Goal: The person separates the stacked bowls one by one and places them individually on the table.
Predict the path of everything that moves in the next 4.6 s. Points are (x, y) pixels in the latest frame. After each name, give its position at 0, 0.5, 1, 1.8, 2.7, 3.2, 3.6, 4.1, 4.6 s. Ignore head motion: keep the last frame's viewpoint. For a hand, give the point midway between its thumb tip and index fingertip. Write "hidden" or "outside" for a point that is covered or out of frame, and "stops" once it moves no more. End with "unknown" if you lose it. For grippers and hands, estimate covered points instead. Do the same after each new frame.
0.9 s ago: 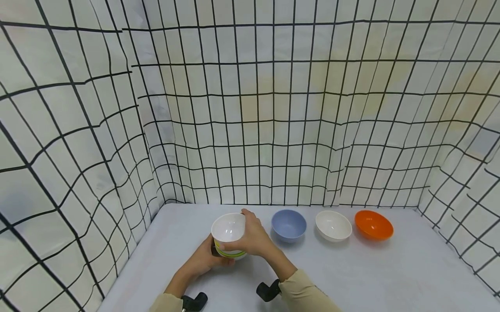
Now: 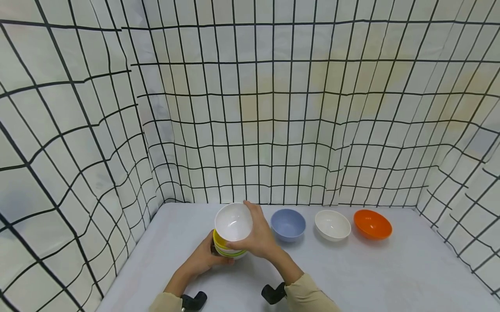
white bowl: (234, 223) (262, 221) (307, 231) (365, 253) (392, 259) (395, 257) stops
right hand: (226, 220) (252, 219) (295, 229) (353, 249) (382, 257) (385, 256) (386, 256) (388, 255) (378, 234)

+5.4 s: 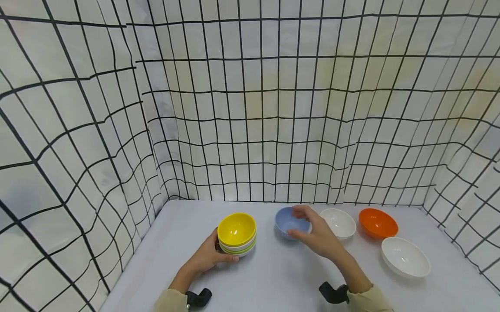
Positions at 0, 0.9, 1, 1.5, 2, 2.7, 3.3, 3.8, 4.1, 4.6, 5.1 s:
yellow bowl: (237, 230) (236, 230) (236, 230) (235, 229) (235, 229) (243, 219) (256, 219) (266, 224) (276, 228) (302, 237) (322, 247)
right hand: (279, 220) (231, 226) (230, 226) (228, 227) (226, 228) (234, 217) (247, 218) (256, 222) (267, 226) (291, 235) (312, 243)

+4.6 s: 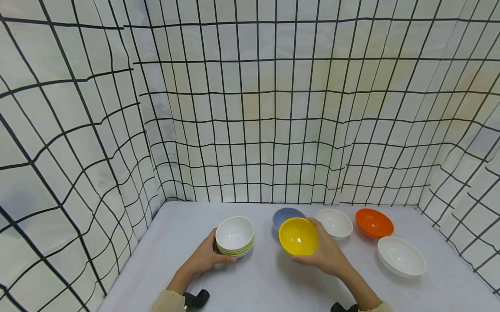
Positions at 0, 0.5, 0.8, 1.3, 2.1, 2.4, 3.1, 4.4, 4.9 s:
yellow bowl: (299, 237) (320, 247) (329, 250) (339, 254) (347, 257) stops
right hand: (289, 235) (309, 243) (319, 247) (326, 252) (337, 255) (338, 256) (337, 255) (338, 253) (337, 249)

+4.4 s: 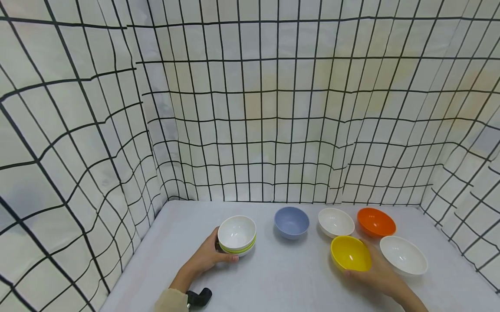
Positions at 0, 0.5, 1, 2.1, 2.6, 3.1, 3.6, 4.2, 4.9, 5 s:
white bowl: (237, 232) (237, 232) (237, 232) (237, 232) (236, 232) (236, 232) (239, 227) (247, 227) (265, 237) (268, 240)
right hand: (340, 253) (339, 249) (314, 233) (235, 230) (231, 230) (230, 230) (231, 225) (240, 224) (255, 237) (259, 239)

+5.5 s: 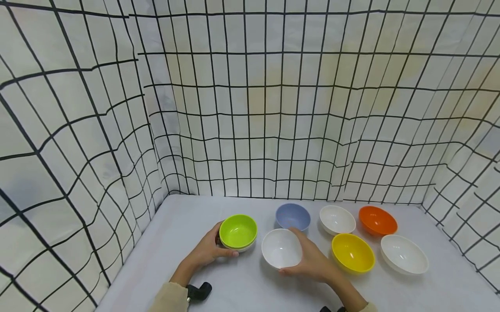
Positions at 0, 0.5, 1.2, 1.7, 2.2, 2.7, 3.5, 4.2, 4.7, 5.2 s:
white bowl: (282, 249) (294, 255) (297, 254) stops
right hand: (272, 248) (284, 252) (288, 252) (289, 252) (289, 252) (288, 252) (285, 247) (250, 236) (235, 233) (228, 235)

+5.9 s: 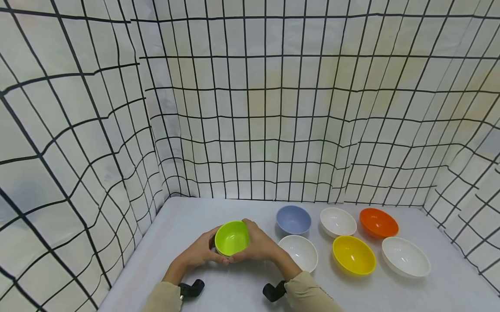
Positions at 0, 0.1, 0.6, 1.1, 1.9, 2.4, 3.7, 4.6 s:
lime green bowl: (232, 238) (232, 238) (233, 237) (235, 233) (248, 233) (252, 242) (246, 259) (244, 258)
white bowl: hidden hidden (223, 253) (224, 249) (226, 241) (228, 234) (245, 220) (248, 220)
right hand: (223, 241) (223, 240) (223, 240) (226, 235) (237, 236) (243, 243) (239, 258) (238, 257)

